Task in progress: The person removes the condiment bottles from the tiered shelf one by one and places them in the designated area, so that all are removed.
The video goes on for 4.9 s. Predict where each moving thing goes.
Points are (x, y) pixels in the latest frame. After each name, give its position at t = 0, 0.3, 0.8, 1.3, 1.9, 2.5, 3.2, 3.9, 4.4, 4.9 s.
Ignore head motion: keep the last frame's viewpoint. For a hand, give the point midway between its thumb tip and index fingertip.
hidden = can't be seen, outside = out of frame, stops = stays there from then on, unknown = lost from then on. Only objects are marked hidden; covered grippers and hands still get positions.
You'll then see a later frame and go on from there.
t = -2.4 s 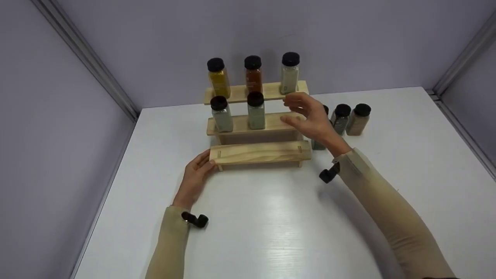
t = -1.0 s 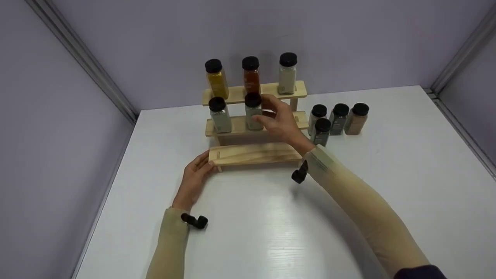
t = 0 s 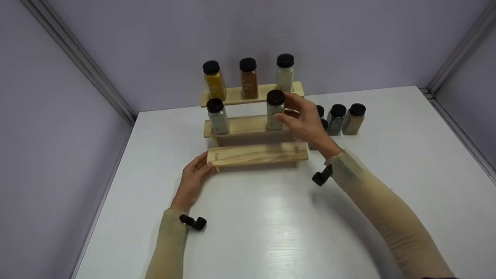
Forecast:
pale green spice bottle with black cap: (275, 110) (285, 109) (303, 109) (318, 107) (335, 107) (346, 109) (348, 120) (341, 130) (339, 134) (339, 135)
right hand: (275, 105) (285, 104) (303, 105) (317, 103) (335, 103) (347, 105) (348, 116) (342, 126) (340, 129) (340, 130)

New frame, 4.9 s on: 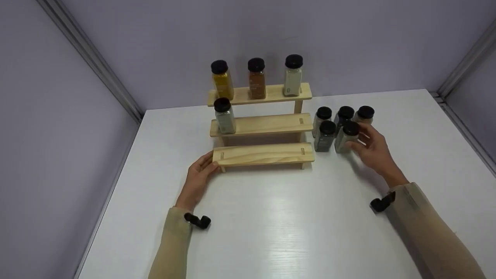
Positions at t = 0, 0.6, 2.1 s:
right hand: (347, 133) (347, 133) (326, 111)

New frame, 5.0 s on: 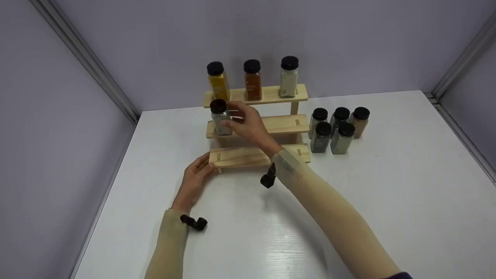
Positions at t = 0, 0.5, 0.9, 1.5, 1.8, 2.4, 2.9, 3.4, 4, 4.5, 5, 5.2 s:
gray-white spice bottle with black cap: (221, 118) (223, 118) (229, 118) (247, 118) (257, 116) (276, 116) (291, 116) (312, 114) (339, 113) (356, 111) (365, 112) (369, 113)
right hand: (224, 112) (225, 112) (232, 113) (251, 113) (261, 111) (279, 111) (296, 111) (315, 110) (342, 110) (360, 108) (369, 110) (372, 111)

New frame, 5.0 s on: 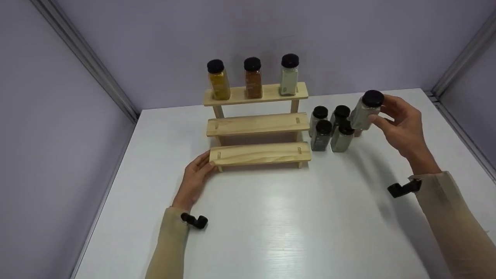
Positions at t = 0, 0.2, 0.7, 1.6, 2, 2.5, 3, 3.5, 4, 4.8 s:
gray-white spice bottle with black cap: (366, 110) (369, 111) (372, 116) (365, 129) (362, 133) stops
right hand: (369, 108) (373, 108) (376, 113) (370, 127) (367, 130) (366, 132) (366, 132) (371, 126) (366, 111) (328, 91)

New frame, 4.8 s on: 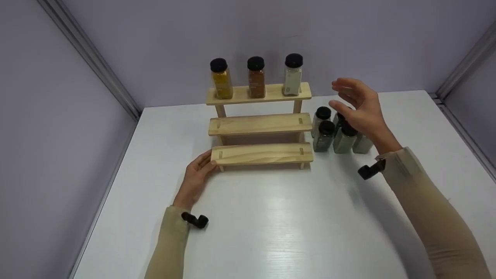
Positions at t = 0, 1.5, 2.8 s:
white spice bottle with black cap: (293, 74) (293, 75) (304, 88)
right hand: (332, 92) (292, 71) (304, 84)

